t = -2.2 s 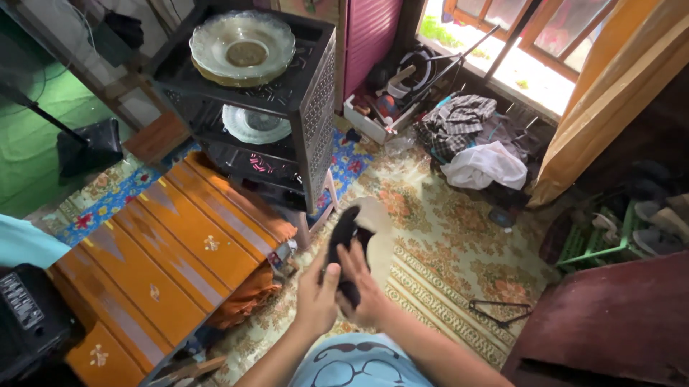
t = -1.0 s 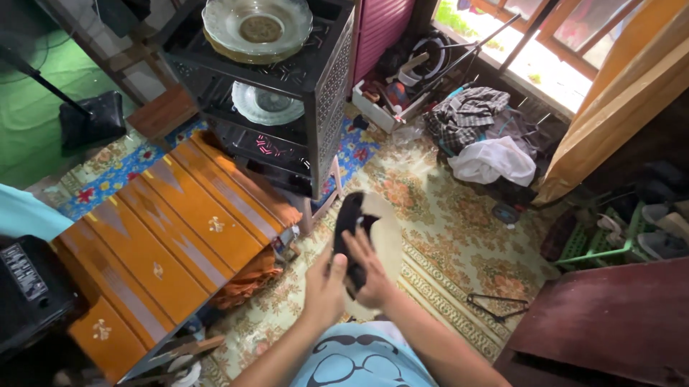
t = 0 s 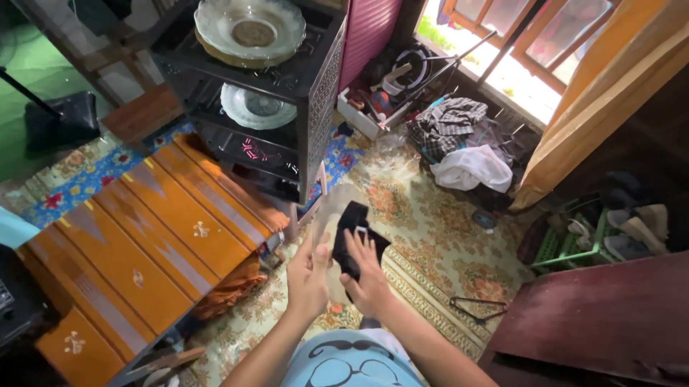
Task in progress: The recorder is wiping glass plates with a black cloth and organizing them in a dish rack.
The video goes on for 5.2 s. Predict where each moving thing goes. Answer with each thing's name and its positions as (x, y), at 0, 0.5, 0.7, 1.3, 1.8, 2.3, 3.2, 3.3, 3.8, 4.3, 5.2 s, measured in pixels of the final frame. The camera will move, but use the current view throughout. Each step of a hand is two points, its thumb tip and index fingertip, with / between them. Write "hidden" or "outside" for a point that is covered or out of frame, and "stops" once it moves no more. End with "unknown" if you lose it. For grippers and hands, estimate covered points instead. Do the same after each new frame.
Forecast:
clear glass plate: (344, 245) (362, 258) (353, 247) (358, 245) (353, 266) (338, 273) (332, 307) (337, 298) (338, 281) (326, 273) (325, 252)
black cloth: (358, 239) (380, 223) (366, 244) (370, 247) (377, 239) (339, 237) (401, 269) (401, 241) (342, 275) (323, 261) (332, 262)
left hand: (323, 247)/(321, 225) (337, 259)/(337, 236) (337, 250)/(333, 223) (339, 250)/(335, 225) (329, 258)/(331, 241) (316, 275)/(318, 257) (292, 348)/(306, 322) (303, 340)/(315, 314) (311, 285)/(331, 277) (312, 282)/(324, 279) (302, 267)/(322, 262)
right hand: (340, 276)/(351, 231) (356, 247)/(376, 212) (347, 270)/(362, 234) (348, 274)/(368, 238) (348, 270)/(372, 227) (320, 281)/(327, 231) (386, 296)/(379, 271) (392, 273)/(384, 242) (326, 296)/(329, 247) (329, 268)/(320, 247) (316, 308)/(319, 270)

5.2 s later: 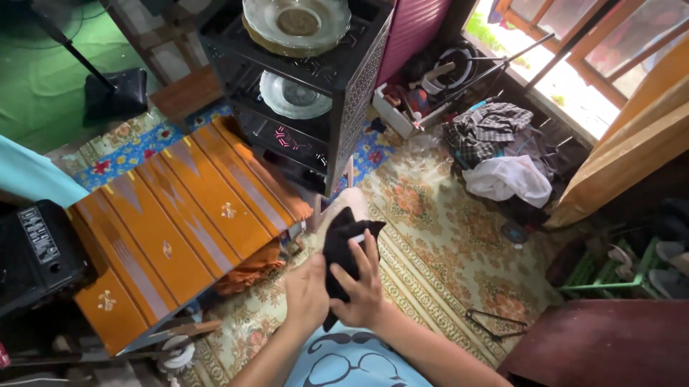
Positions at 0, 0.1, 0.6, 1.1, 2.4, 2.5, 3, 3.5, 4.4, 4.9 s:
clear glass plate: (342, 245) (357, 254) (353, 257) (348, 271) (357, 271) (346, 267) (356, 254) (331, 236) (367, 270) (364, 264)
black cloth: (349, 256) (360, 259) (360, 250) (353, 266) (372, 237) (362, 251) (371, 244) (366, 264) (361, 236) (353, 241)
left hand: (318, 257)/(338, 255) (335, 265)/(350, 258) (352, 281)/(357, 285) (335, 281)/(342, 294) (344, 292)/(359, 286) (331, 284)/(348, 272) (351, 283)/(359, 265) (346, 310)/(331, 259) (334, 276)/(345, 256) (328, 272)/(338, 247)
right hand: (327, 300)/(334, 262) (347, 298)/(353, 261) (352, 287)/(349, 253) (344, 308)/(341, 277) (386, 238)/(375, 211) (369, 258)/(362, 229) (386, 251)/(363, 227) (377, 250)/(369, 239) (339, 275)/(344, 236) (334, 300)/(337, 244)

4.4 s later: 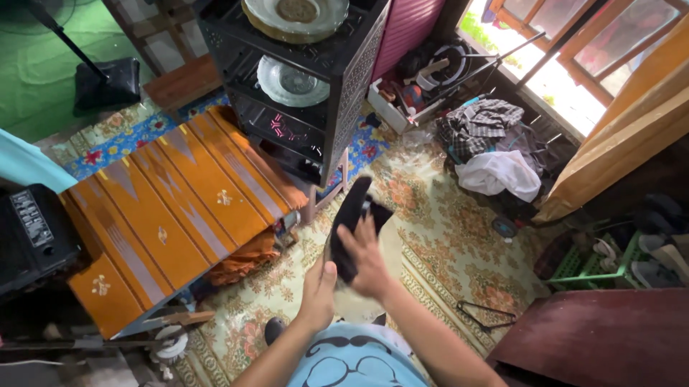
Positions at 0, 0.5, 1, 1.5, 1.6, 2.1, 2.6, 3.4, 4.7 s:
clear glass plate: (363, 258) (360, 252) (310, 237) (317, 260) (320, 251) (304, 261) (301, 257) (301, 276) (331, 265)
black cloth: (356, 226) (349, 230) (331, 238) (334, 271) (330, 266) (308, 238) (323, 247) (297, 230) (322, 213)
left hand: (330, 263)/(341, 245) (325, 259)/(334, 237) (251, 243)/(275, 218) (269, 252)/(283, 234) (277, 251)/(255, 224) (332, 272)/(321, 232) (350, 288)/(348, 247) (330, 264)/(313, 223) (350, 246)/(340, 205)
right hand: (335, 265)/(340, 226) (330, 287)/(333, 233) (374, 237)/(389, 211) (368, 240)/(347, 230) (364, 242)/(349, 226) (362, 235)/(341, 231) (367, 232)/(343, 234) (360, 242)/(333, 248) (398, 237)/(371, 230)

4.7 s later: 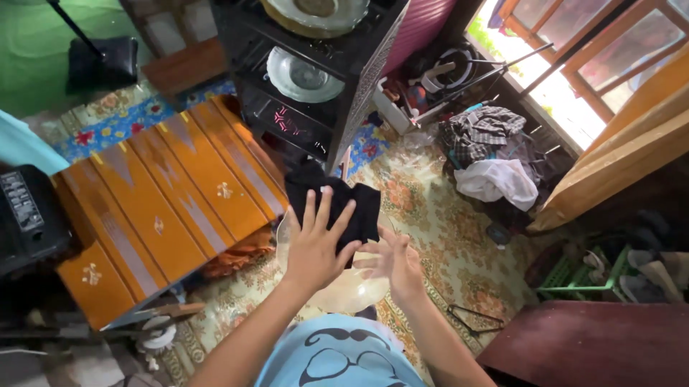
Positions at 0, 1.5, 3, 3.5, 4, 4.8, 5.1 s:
clear glass plate: (336, 261) (313, 265) (364, 260) (342, 253) (353, 227) (322, 254) (311, 262)
black cloth: (332, 209) (324, 223) (360, 277) (323, 249) (244, 212) (329, 249) (318, 248)
left hand: (358, 244)/(351, 202) (351, 257)/(345, 217) (356, 311)/(363, 274) (322, 258)/(322, 247) (252, 233)/(262, 226) (303, 252)/(293, 232) (332, 286)/(331, 253)
right hand: (406, 237)/(378, 228) (383, 259)/(373, 275) (410, 237)/(389, 243) (406, 234)/(399, 239) (410, 230)/(395, 224) (370, 240)/(353, 230) (359, 244)/(340, 232)

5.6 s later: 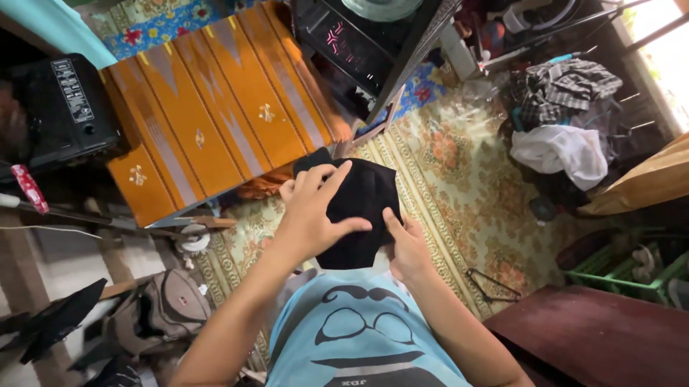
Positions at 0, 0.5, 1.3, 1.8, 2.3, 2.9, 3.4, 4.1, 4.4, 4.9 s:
clear glass plate: (350, 218) (344, 217) (335, 212) (303, 178) (278, 176) (343, 181) (382, 204) (398, 210) (400, 203) (411, 216)
black cloth: (353, 210) (346, 208) (330, 199) (283, 177) (249, 169) (325, 171) (411, 225) (387, 184) (396, 171) (404, 186)
left hand: (368, 228)/(349, 166) (352, 170)/(343, 160) (349, 215)/(331, 187) (307, 199)/(286, 164) (264, 187)/(248, 145) (336, 201)/(326, 152) (424, 254)/(433, 218) (391, 191)/(383, 140) (409, 184)/(406, 136) (406, 196)/(408, 153)
right hand: (388, 212)/(374, 206) (378, 214)/(365, 211) (368, 199)/(360, 207) (345, 156)/(318, 166) (319, 162)/(290, 160) (397, 191)/(360, 194) (459, 218)/(418, 202) (455, 220)/(410, 209) (466, 217)/(408, 200) (477, 227)/(417, 217)

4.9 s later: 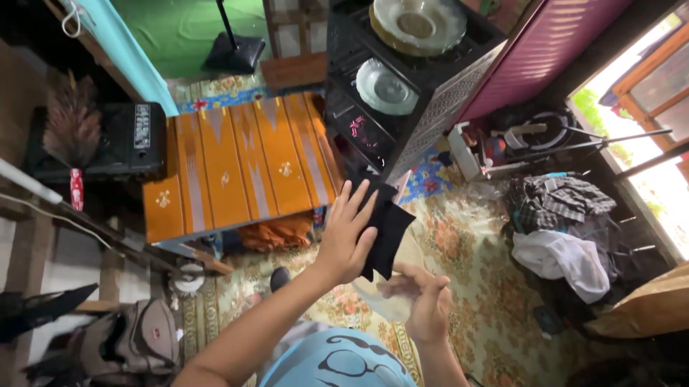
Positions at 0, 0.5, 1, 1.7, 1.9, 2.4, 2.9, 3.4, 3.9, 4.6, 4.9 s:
clear glass plate: (388, 264) (396, 284) (396, 282) (390, 254) (381, 258) (385, 264) (391, 262) (388, 273) (384, 273) (403, 265) (384, 258)
black cloth: (377, 226) (385, 244) (381, 244) (397, 253) (406, 263) (396, 245) (379, 236) (376, 241) (379, 250) (392, 258) (400, 278)
left hand: (378, 235)/(382, 197) (384, 256)/(389, 219) (384, 257)/(392, 219) (396, 266)/(396, 222) (405, 287)/(425, 251) (401, 265)/(414, 230) (384, 241)/(394, 207) (378, 240)/(382, 206) (381, 253)/(380, 215) (391, 274)/(404, 239) (414, 309)/(429, 273)
right hand: (445, 280)/(395, 268) (453, 296)/(406, 286) (457, 287)/(415, 288) (452, 263)/(428, 268) (444, 269)/(415, 252) (445, 287)/(421, 290) (448, 275)/(403, 271) (435, 281)/(391, 277) (430, 281)/(385, 279) (462, 279)/(422, 274) (459, 282)/(421, 265)

